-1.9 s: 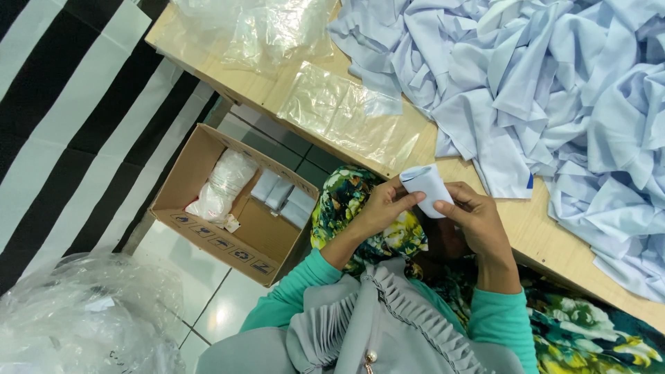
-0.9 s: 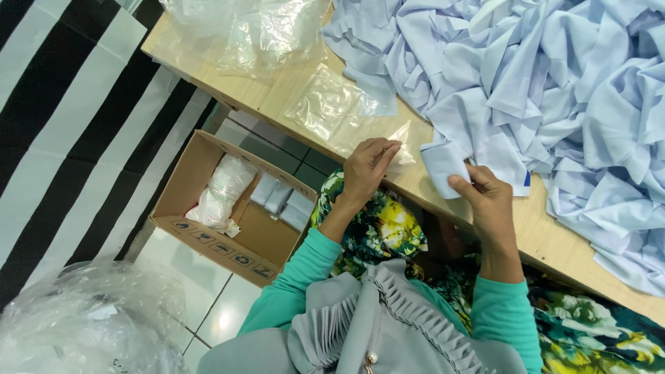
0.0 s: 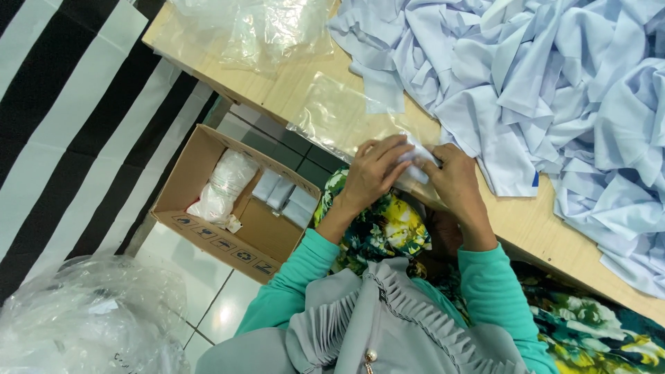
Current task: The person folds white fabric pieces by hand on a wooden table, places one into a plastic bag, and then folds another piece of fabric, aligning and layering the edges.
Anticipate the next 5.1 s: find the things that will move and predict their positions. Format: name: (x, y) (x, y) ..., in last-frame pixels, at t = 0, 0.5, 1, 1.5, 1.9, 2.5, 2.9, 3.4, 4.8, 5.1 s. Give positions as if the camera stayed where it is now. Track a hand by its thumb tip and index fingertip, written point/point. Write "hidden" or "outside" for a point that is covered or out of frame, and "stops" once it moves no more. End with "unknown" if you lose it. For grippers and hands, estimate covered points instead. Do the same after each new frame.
small folded white fabric: (415, 153) (407, 142) (369, 120) (346, 109) (336, 103) (323, 94) (313, 81) (287, 63) (292, 62) (292, 62)
clear plastic bag: (359, 131) (348, 125) (346, 125) (345, 125) (347, 125) (339, 123) (342, 108) (322, 88) stops
white fabric piece with red and black stripe: hidden hidden hidden hidden hidden hidden hidden hidden (533, 163) (550, 195)
left hand: (412, 164)/(416, 146) (412, 165)/(406, 124) (410, 163)/(405, 123) (378, 144)/(381, 117) (361, 126)/(350, 95) (364, 126)/(355, 96) (364, 113)/(348, 81) (353, 80)/(333, 55) (521, 111)/(520, 102) (586, 196)/(585, 184)
right hand: (415, 159)/(427, 162) (416, 149)/(429, 132) (396, 141)/(394, 119) (407, 114)/(380, 111) (386, 119)/(364, 108) (363, 137)/(350, 95) (414, 146)/(410, 103) (516, 124)/(556, 86) (590, 213)/(586, 222) (599, 212)/(638, 181)

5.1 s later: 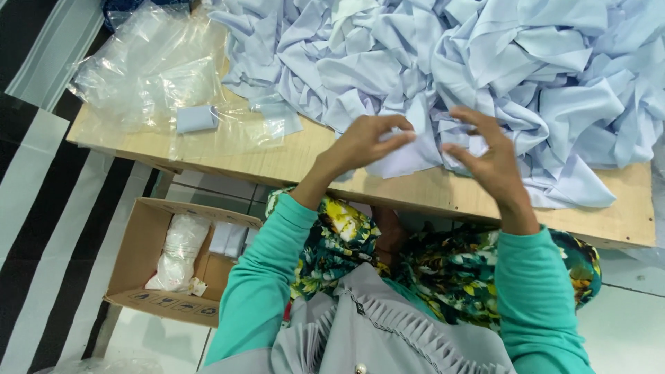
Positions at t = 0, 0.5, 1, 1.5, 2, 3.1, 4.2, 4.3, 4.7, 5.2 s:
white fabric piece with red and black stripe: (393, 145) (413, 172) (405, 164) (407, 155) (403, 149) (399, 147) (401, 156) (403, 161) (403, 161) (398, 158)
left hand: (411, 136)/(414, 129) (377, 158)/(386, 144) (347, 132)/(338, 141) (341, 118)/(319, 142) (342, 122)/(323, 132) (339, 138)/(336, 143) (325, 142)/(320, 129) (320, 129)/(319, 125) (335, 127)/(330, 127) (330, 124)/(327, 128)
right hand: (440, 149)/(450, 115) (452, 179)/(465, 175) (470, 164)/(464, 137) (473, 155)/(467, 138) (480, 142)/(480, 134) (471, 169)/(479, 169) (482, 161)/(479, 155) (479, 159)/(478, 154) (468, 158)/(466, 150) (468, 159)/(465, 149)

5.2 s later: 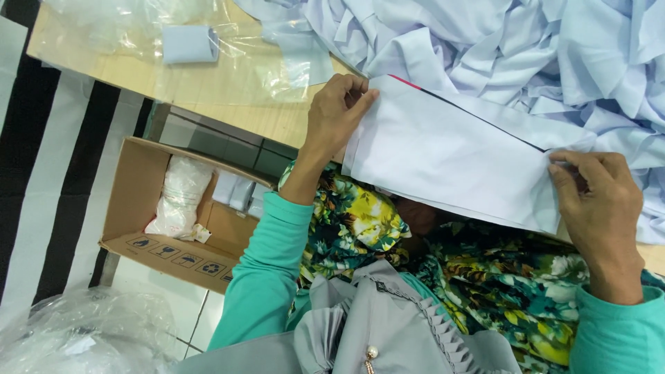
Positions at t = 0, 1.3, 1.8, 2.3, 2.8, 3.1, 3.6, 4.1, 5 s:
white fabric piece with red and black stripe: (459, 154) (461, 157) (463, 156) (461, 156) (459, 151) (458, 156) (450, 168) (447, 172) (449, 174)
left hand: (374, 92)/(368, 95) (377, 92)/(373, 92) (376, 100)/(378, 77) (376, 99)/(381, 62) (374, 100)/(380, 69) (368, 104)/(373, 79) (341, 127)/(365, 118) (345, 140)/(356, 141) (360, 135)/(359, 133)
right hand: (557, 168)/(557, 154) (572, 154)/(581, 145) (567, 162)/(587, 126) (564, 164)/(579, 162) (573, 162)/(579, 150) (580, 176)/(579, 161) (566, 197)/(555, 184) (566, 199)/(552, 186) (556, 193)/(553, 182)

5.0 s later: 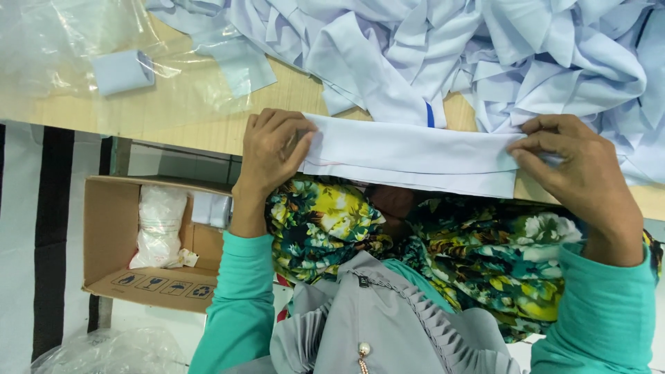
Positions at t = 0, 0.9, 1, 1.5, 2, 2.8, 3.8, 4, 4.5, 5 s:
white fabric piece with red and black stripe: (409, 156) (429, 143) (438, 134) (390, 109) (373, 110) (375, 110) (374, 110) (373, 109) (370, 104) (368, 101)
left hand: (311, 134)/(311, 131) (327, 141)/(323, 138) (336, 163)/(335, 159) (383, 207)/(390, 200) (379, 209)/(388, 201) (379, 202)/(384, 203) (360, 202)/(357, 194) (363, 203)/(371, 191) (361, 189)/(368, 182) (361, 180)/(347, 157)
right hand: (518, 154)/(514, 144) (542, 118)/(548, 101) (553, 83)/(568, 62) outside (337, 8)/outside (396, 217)/(381, 190) (400, 203)/(389, 195) (398, 200)/(389, 192) (399, 184)/(392, 179) (391, 164)/(392, 163)

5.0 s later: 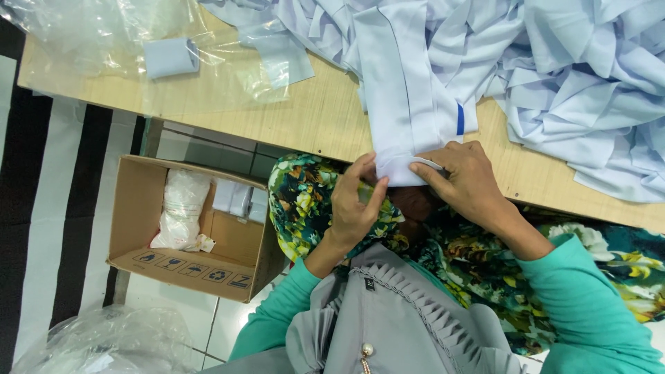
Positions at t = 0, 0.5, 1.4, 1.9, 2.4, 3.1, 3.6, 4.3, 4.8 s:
white fabric piece with red and black stripe: (398, 102) (397, 99) (398, 100) (402, 108) (401, 102) (399, 99) (406, 108) (404, 122) (410, 116)
left hand: (384, 178)/(373, 154) (385, 180)/(394, 165) (384, 179)/(390, 159) (385, 185)/(386, 170) (379, 161)/(378, 143) (378, 137)/(375, 123) (386, 149)/(386, 142) (391, 167)/(387, 149) (385, 170)/(386, 150)
right hand: (415, 165)/(415, 164) (415, 158)/(417, 158) (417, 181)/(418, 158) (421, 179)/(417, 173) (423, 147)/(422, 138) (415, 126)/(418, 121) (415, 142)/(420, 135) (404, 84)/(398, 65) (435, 98)/(423, 83)

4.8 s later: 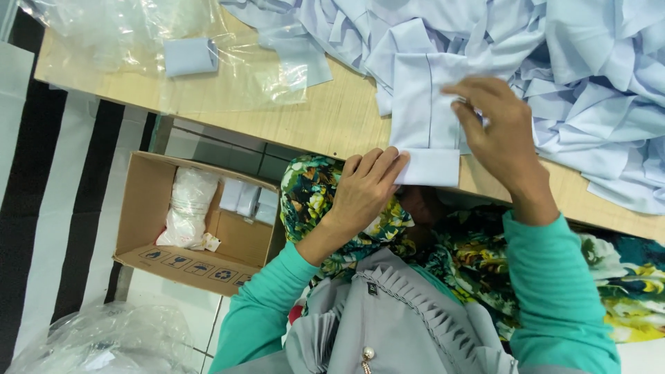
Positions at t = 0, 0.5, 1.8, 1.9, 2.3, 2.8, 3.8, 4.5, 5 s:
white fabric piece with red and black stripe: (427, 123) (428, 124) (427, 117) (426, 116) (428, 118) (428, 118) (427, 141) (427, 132) (426, 128)
left hand: (399, 175)/(402, 155) (400, 178)/(403, 161) (404, 134)/(394, 105) (404, 134)/(397, 100) (403, 132)/(414, 102) (404, 132)/(418, 104) (407, 147)/(407, 126) (406, 121)/(403, 105) (405, 111)/(401, 100)
right hand: (454, 106)/(444, 90) (435, 178)/(429, 164) (441, 130)/(446, 124) (440, 129)/(446, 124) (440, 127)/(450, 118) (412, 160)/(418, 136) (425, 144)/(428, 126) (450, 118)/(449, 115) (449, 106)/(448, 106)

